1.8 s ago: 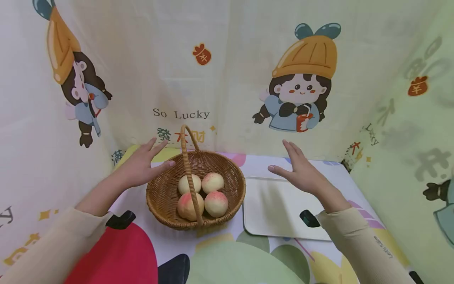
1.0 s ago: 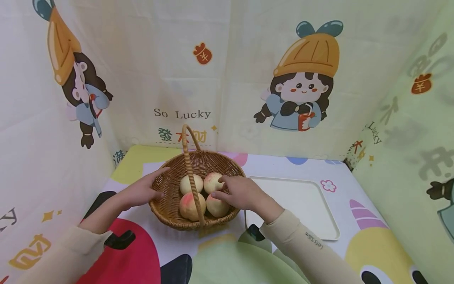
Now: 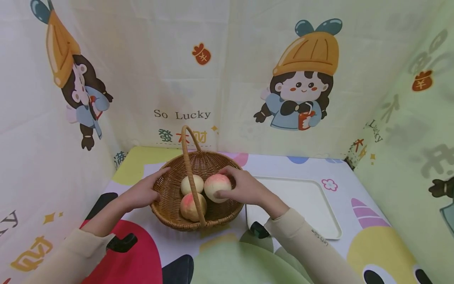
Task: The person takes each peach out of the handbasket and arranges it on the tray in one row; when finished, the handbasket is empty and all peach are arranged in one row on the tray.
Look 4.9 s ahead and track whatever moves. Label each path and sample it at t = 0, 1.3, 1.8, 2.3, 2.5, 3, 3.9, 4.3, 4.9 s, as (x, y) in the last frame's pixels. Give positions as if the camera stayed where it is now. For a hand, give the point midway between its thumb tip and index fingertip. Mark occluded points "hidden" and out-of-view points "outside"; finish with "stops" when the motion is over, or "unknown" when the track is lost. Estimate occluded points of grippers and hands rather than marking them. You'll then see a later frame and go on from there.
pink and cream peach: (217, 188) (264, 187) (259, 193) stops
pink and cream peach: (215, 185) (215, 185) (215, 185) (215, 185) (215, 185) (215, 185) (214, 188) (214, 189) (212, 196)
right hand: (215, 186) (264, 187) (259, 192) (256, 193) (256, 184) (236, 154) (209, 175) (211, 188) (209, 197)

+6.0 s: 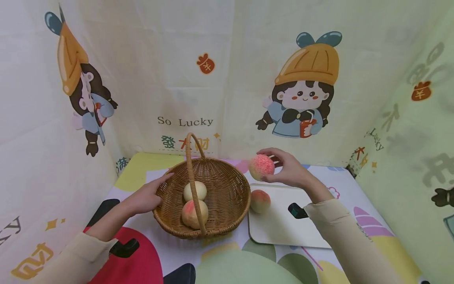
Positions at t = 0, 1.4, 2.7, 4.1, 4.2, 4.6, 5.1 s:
pink and cream peach: (262, 167) (280, 201) hidden (282, 201) stops
right hand: (260, 167) (281, 202) (205, 183) (204, 213) (201, 212) (200, 213) (199, 217)

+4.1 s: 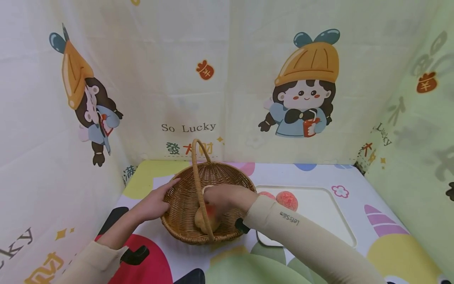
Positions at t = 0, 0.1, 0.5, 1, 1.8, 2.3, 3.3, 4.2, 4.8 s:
large yellowish peach: (207, 219) (207, 219) (207, 219) (206, 220) (256, 171) (306, 178) (310, 204) stops
right hand: (209, 217) (206, 216) (206, 218) (204, 221) (257, 170) (309, 176) (310, 202) (278, 177) (216, 169)

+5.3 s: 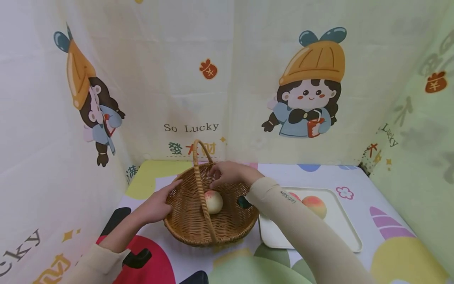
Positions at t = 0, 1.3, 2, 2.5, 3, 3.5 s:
pink and cream peach: (212, 202) (218, 194) (279, 172) (320, 183) (338, 196) (338, 209)
right hand: (209, 183) (215, 198) (278, 171) (321, 181) (339, 196) (339, 211)

